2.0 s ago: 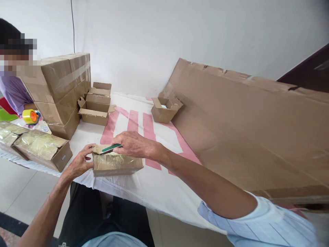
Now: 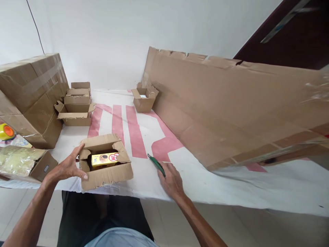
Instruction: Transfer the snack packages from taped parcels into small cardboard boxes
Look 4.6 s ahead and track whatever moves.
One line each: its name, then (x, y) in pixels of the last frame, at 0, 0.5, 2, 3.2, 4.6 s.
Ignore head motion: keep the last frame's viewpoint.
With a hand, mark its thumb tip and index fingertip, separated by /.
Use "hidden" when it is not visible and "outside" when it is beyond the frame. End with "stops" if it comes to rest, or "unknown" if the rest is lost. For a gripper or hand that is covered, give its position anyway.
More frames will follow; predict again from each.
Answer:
yellow snack box: (105, 159) (102, 159) (106, 160) (96, 133) (88, 105)
left hand: (89, 176)/(86, 142) (86, 172)/(89, 150) (88, 177)/(89, 149) (85, 142)/(84, 125) (83, 114)/(81, 110)
right hand: (159, 169)/(155, 162) (109, 164)/(107, 161) (117, 161)/(116, 159) (107, 131)/(106, 127) (97, 111)/(96, 101)

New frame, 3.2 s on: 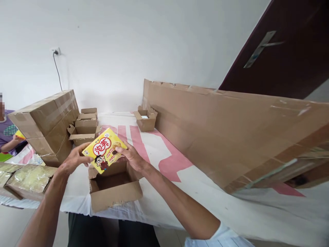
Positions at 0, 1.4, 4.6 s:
yellow snack box: (104, 150) (98, 127) (99, 129)
left hand: (95, 158)/(94, 143) (94, 134)/(92, 131) (106, 162)/(104, 156)
right hand: (114, 149)/(113, 145) (105, 132)/(104, 124) (140, 166)/(127, 163)

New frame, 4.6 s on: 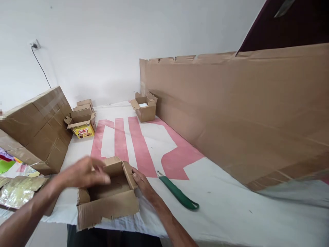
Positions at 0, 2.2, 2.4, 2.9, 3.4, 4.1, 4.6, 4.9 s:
green utility knife: (177, 193) (177, 193) (177, 193) (177, 193) (165, 188) (146, 180) (82, 178) (77, 179)
small taped cardboard parcel: (107, 193) (78, 143) stops
small taped cardboard parcel: (22, 193) (22, 193) (26, 201) (80, 195) (80, 193) (80, 193) (80, 196) (80, 196)
left hand: (95, 169)/(94, 160) (18, 192)/(16, 186) (15, 198)/(15, 192) (52, 199)/(57, 191) (70, 191)/(70, 188) (72, 190)/(75, 183) (76, 193)/(77, 180) (76, 192)/(78, 179)
right hand: (132, 171)/(120, 166) (48, 219)/(57, 181) (39, 224)/(54, 181) (106, 205)/(101, 175) (143, 185)/(140, 175) (140, 170)/(140, 168) (86, 180)/(85, 183) (82, 180)/(81, 184)

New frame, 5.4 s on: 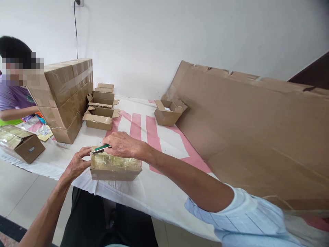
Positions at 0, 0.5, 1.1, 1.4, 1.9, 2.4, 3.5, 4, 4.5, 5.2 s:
green utility knife: (102, 148) (99, 149) (101, 149) (116, 149) (158, 150) (174, 178) (185, 184) stops
green and clear snack bag: hidden hidden hidden hidden hidden (120, 164) (120, 164) (117, 165) (118, 165) (125, 134)
left hand: (98, 160)/(99, 151) (96, 160)/(99, 153) (97, 159)/(100, 155) (97, 159)/(99, 154) (100, 159)/(99, 154) (97, 166)/(97, 142) (89, 154)/(89, 140) (102, 167)/(95, 148) (103, 174)/(96, 149) (114, 148)/(109, 134)
right hand: (108, 148)/(108, 151) (104, 147)/(106, 148) (107, 147)/(108, 150) (121, 147)/(124, 151) (158, 150)/(158, 156) (172, 177)/(170, 170) (145, 160)/(144, 152) (129, 167)/(128, 167) (126, 151)/(127, 158) (114, 115)/(122, 112)

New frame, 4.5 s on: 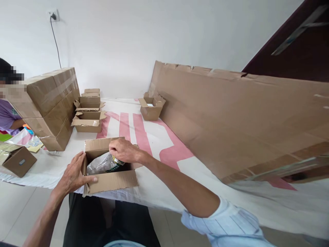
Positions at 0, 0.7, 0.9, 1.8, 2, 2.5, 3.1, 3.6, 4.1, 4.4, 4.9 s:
green and clear snack bag: (104, 163) (105, 134) (93, 125) (97, 125) (97, 124) (97, 117) (96, 110) (105, 108) (89, 131) (83, 131) (88, 132)
left hand: (95, 175)/(87, 152) (100, 148)/(95, 137) (96, 140)/(90, 132) (97, 139)/(96, 129) (96, 136)/(95, 127) (96, 132)/(94, 121) (94, 128)/(91, 114) (88, 130)/(86, 122) (94, 145)/(94, 145) (88, 137)/(88, 139) (95, 139)/(88, 136)
right hand: (113, 150)/(114, 156) (94, 119)/(101, 116) (103, 98)/(103, 102) (100, 129)/(101, 127) (99, 127)/(101, 125) (102, 122)/(101, 117) (104, 117)/(102, 111) (109, 120)/(109, 113) (100, 137)/(98, 133) (89, 136)/(90, 132) (108, 125)/(107, 122)

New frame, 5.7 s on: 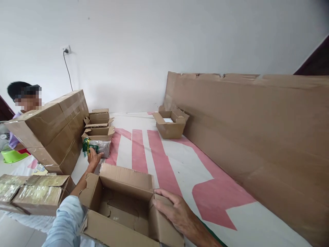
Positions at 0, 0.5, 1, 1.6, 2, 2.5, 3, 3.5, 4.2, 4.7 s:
small taped cardboard parcel: (126, 209) (126, 203) (133, 208) (107, 178) (92, 148) (95, 141) (97, 140) (96, 145) stops
green and clear snack bag: (97, 148) (98, 141) (98, 142) (92, 145) hidden hidden hidden hidden hidden hidden
small taped cardboard parcel: (44, 194) (44, 194) (44, 194) (44, 194) (44, 194) (44, 194) (44, 194) (44, 194) (52, 194) (69, 195)
left hand: (102, 153)/(94, 150) (103, 144)/(97, 142) (106, 138)/(104, 140) (102, 180)/(106, 179) (93, 151)/(94, 151) (95, 142)/(95, 142) (94, 152)/(95, 140) (44, 197)/(48, 188) (43, 197)/(38, 191) (49, 196)/(46, 189)
right hand: (152, 200)/(148, 199) (159, 201)/(155, 198) (160, 202)/(156, 201) (172, 217)/(168, 204) (205, 240)/(198, 226) (208, 244)/(206, 231) outside/(207, 234) (160, 219)/(157, 209) (69, 219)/(78, 178) (86, 219)/(87, 178)

